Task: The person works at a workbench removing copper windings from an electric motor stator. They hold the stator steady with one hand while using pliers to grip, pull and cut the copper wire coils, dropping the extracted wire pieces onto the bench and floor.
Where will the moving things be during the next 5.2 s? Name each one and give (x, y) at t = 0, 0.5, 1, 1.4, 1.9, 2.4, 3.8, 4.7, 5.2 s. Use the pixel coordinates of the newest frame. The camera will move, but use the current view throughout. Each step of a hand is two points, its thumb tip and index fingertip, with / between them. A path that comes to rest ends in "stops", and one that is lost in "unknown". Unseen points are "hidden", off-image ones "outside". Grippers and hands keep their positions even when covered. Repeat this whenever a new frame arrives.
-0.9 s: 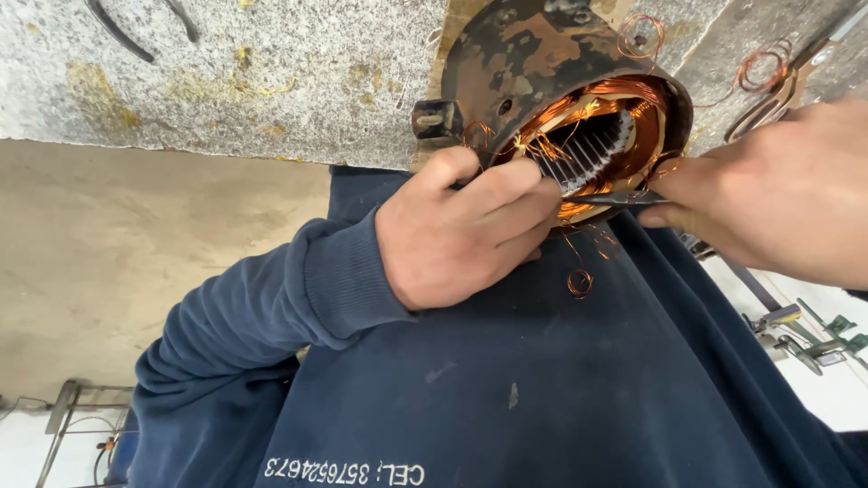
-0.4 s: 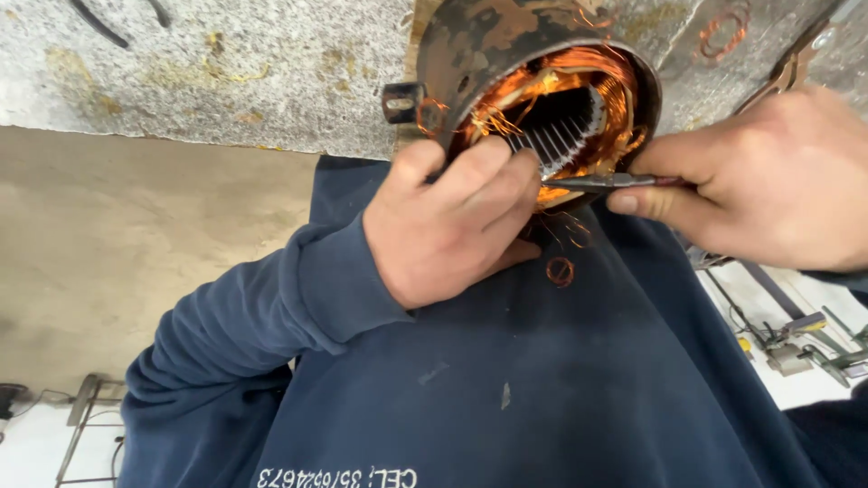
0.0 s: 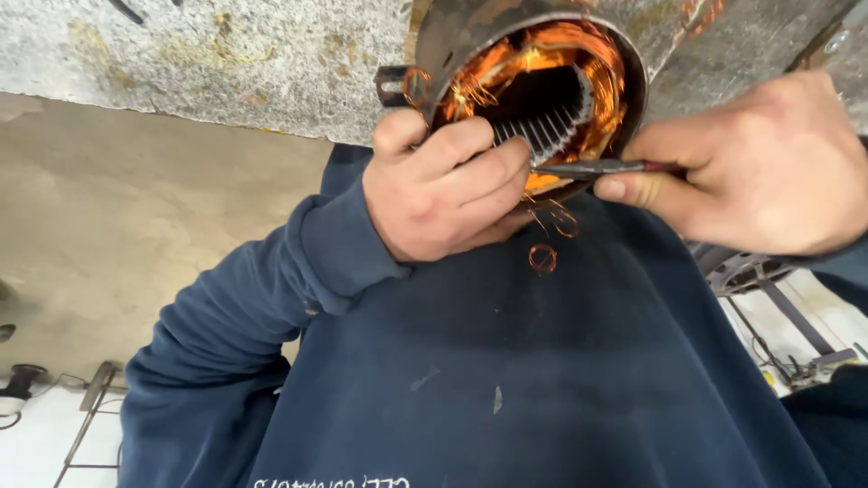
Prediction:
motor stator with copper windings: (529, 89) (537, 94) (530, 82) (524, 89) (532, 103) (588, 130) (589, 83) (555, 90) (652, 56)
red-handled needle-nose pliers: (608, 168) (612, 168) (613, 156) (641, 205) (661, 234) (599, 263) (510, 188) (605, 139) (573, 169)
short pale yellow string piece: hidden hidden hidden (569, 219) (615, 232) (543, 274) hidden hidden hidden
left hand: (504, 200)/(514, 165) (502, 207)/(516, 167) (495, 204)/(518, 167) (507, 202)/(519, 154) (513, 201)/(524, 154) (509, 310)/(526, 268) outside (336, 186)/(371, 54) (537, 178)/(602, 164)
right hand: (599, 193)/(631, 171) (612, 197)/(638, 180) (619, 179)/(638, 166) (630, 231)/(642, 208) (652, 257)/(634, 237) (576, 274)/(577, 258) (495, 160)/(533, 163) (579, 128)/(621, 115) (552, 164)/(573, 160)

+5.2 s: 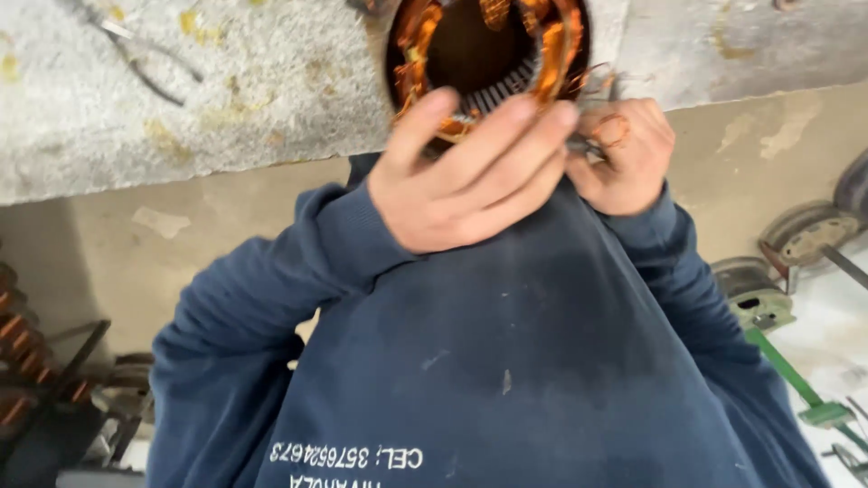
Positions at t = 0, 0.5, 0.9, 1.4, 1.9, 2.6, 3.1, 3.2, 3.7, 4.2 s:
motor stator with copper windings: (488, 52) (486, 33) (476, 32) (469, 36) (452, 30) (430, 40) (421, 45) (422, 46) (428, 56) (487, 82)
red-handled needle-nose pliers: (586, 145) (615, 140) (573, 141) (552, 135) (546, 138) (512, 140) (513, 141) (512, 143) (572, 184) (521, 208)
small curled yellow string piece: hidden hidden hidden hidden hidden hidden hidden hidden (515, 196) (461, 215)
left hand: (499, 157)/(540, 132) (461, 154)/(474, 120) (429, 152)/(456, 128) (423, 157)/(453, 137) (459, 112)/(467, 77) (446, 143)/(446, 130) (422, 131)/(454, 135) (420, 132)/(454, 138) (421, 172)/(454, 162) (463, 249)/(457, 216)
right hand: (567, 146)/(582, 137) (589, 170)/(580, 138) (615, 145)/(576, 104) (609, 142)/(599, 78) (578, 137)/(563, 108) (540, 119)/(564, 128) (540, 119)/(557, 114) (542, 125)/(550, 120) (570, 179)/(563, 174) (539, 204)/(534, 188)

